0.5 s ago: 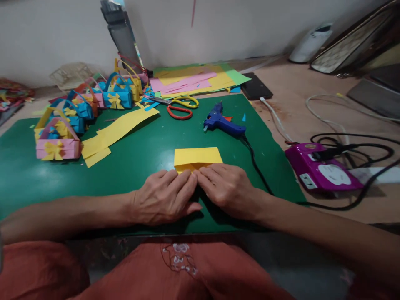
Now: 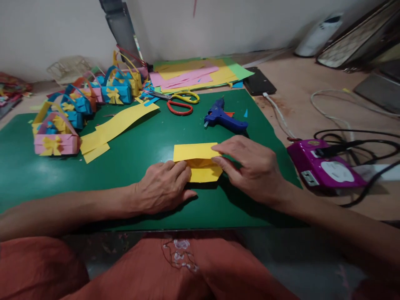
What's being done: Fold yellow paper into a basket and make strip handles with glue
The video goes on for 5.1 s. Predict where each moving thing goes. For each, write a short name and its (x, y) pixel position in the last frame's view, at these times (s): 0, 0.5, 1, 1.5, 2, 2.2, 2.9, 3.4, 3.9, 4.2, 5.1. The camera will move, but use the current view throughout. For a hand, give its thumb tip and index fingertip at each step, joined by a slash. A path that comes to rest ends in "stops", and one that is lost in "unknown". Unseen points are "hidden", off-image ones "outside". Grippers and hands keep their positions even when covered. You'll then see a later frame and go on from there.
left hand: (197, 193)/(186, 175) (199, 199)/(187, 176) (198, 199)/(195, 171) (212, 207)/(196, 169) (214, 202)/(195, 174) (213, 203)/(194, 175) (223, 207)/(200, 178) (233, 206)/(205, 175) (234, 203)/(207, 175) (230, 198)/(212, 175) (234, 193)/(213, 170)
right hand: (215, 157)/(210, 153) (215, 150)/(206, 145) (217, 150)/(209, 143) (216, 152)/(208, 147) (214, 157)/(210, 147) (216, 158)/(212, 149) (222, 147)/(212, 141) (221, 146)/(211, 133) (221, 147)/(210, 135) (220, 148)/(210, 135) (224, 143)/(213, 129)

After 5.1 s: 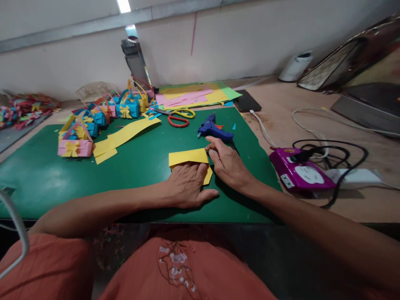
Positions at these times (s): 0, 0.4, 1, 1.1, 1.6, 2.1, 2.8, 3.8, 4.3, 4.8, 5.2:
folded yellow paper basket: (189, 160) (189, 160) (189, 163) (187, 164) (184, 166) (184, 171) (184, 168) stops
left hand: (220, 192)/(205, 173) (220, 192)/(204, 172) (214, 191)/(204, 175) (210, 191)/(201, 177) (187, 185)/(195, 176) (183, 170)/(193, 167) (193, 172)/(197, 175) (187, 178)/(191, 177) (191, 179)/(188, 181) (186, 168)/(191, 167) (183, 163)/(185, 159)
right hand: (211, 148)/(203, 138) (211, 149)/(202, 138) (214, 150)/(204, 139) (212, 151)/(202, 144) (204, 159)/(200, 161) (201, 162)/(196, 161) (201, 161)/(195, 156) (209, 158)/(201, 154) (209, 158)/(201, 155) (208, 157)/(204, 156) (207, 165)/(203, 164)

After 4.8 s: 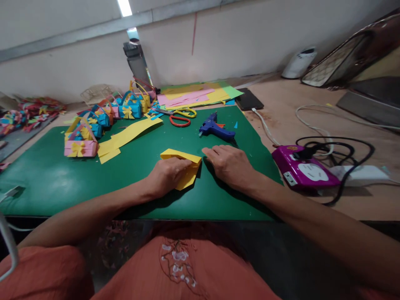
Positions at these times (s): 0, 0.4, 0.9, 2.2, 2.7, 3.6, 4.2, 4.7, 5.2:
folded yellow paper basket: (186, 167) (185, 166) (186, 172) (184, 151) (187, 146) (187, 145) (192, 130) (187, 123) (176, 131)
left hand: (188, 167)/(193, 166) (184, 161)/(187, 157) (186, 167)/(188, 163) (190, 167)/(189, 162) (184, 156)/(184, 163) (186, 157)/(188, 160) (164, 118)/(164, 102) (177, 142)/(171, 124) (176, 133)/(188, 134)
right hand: (210, 155)/(205, 154) (208, 163)/(204, 162) (204, 161)/(201, 167) (198, 149)/(195, 144) (200, 148)/(197, 142) (197, 154)/(189, 146) (203, 134)/(203, 135) (199, 128)/(199, 129) (182, 157)/(175, 146)

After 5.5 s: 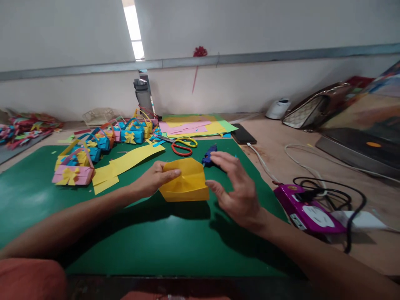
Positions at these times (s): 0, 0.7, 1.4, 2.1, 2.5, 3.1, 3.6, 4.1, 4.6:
folded yellow paper basket: (184, 180) (195, 180) (193, 185) (191, 192) (193, 194) (189, 197) (188, 202) (190, 197) (192, 196)
left hand: (183, 172)/(184, 177) (176, 172)/(185, 173) (179, 174)/(185, 180) (187, 188)/(184, 194) (187, 190)/(186, 193) (187, 193)/(181, 196) (185, 199)/(185, 197) (186, 196)/(182, 198) (186, 196)/(185, 196)
right hand: (206, 179)/(206, 160) (206, 171)/(211, 178) (205, 173)/(208, 180) (200, 178)/(204, 185) (199, 179)/(203, 186) (189, 191)/(182, 167) (189, 195)/(180, 171) (187, 187)/(182, 166) (189, 186)/(184, 167)

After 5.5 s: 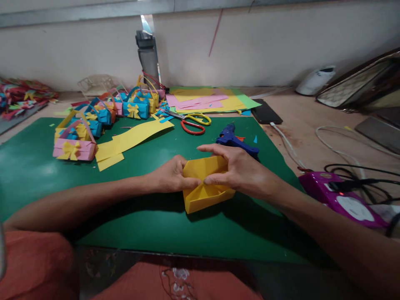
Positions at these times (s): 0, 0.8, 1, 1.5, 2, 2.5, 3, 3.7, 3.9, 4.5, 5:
folded yellow paper basket: (207, 185) (209, 190) (210, 193) (210, 193) (208, 194) (208, 194) (208, 194) (207, 189) stops
left hand: (202, 184)/(193, 186) (200, 189)/(193, 191) (198, 189)/(193, 192) (201, 188)/(193, 189) (199, 192)/(195, 191) (199, 192)/(195, 190) (199, 191)/(195, 189) (199, 188)/(196, 184) (204, 186)/(199, 183) stops
right hand: (205, 178)/(196, 148) (205, 182)/(189, 149) (205, 183)/(188, 151) (207, 182)/(189, 154) (206, 185)/(190, 155) (205, 186)/(190, 155) (208, 187)/(192, 157) (210, 181)/(196, 154) stops

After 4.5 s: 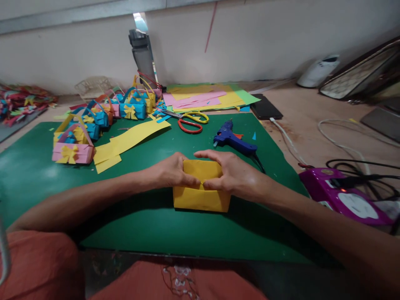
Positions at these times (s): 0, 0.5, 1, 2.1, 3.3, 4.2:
folded yellow paper basket: (202, 187) (201, 187) (201, 189) hidden (183, 142) (183, 142)
long yellow paper strip: (132, 137) (132, 137) (132, 137) (132, 137) (130, 137) (198, 185)
right hand: (205, 183)/(192, 155) (205, 182)/(193, 155) (206, 182)/(192, 155) (223, 156)/(214, 141) (205, 168)/(193, 153) (210, 169)/(193, 158)

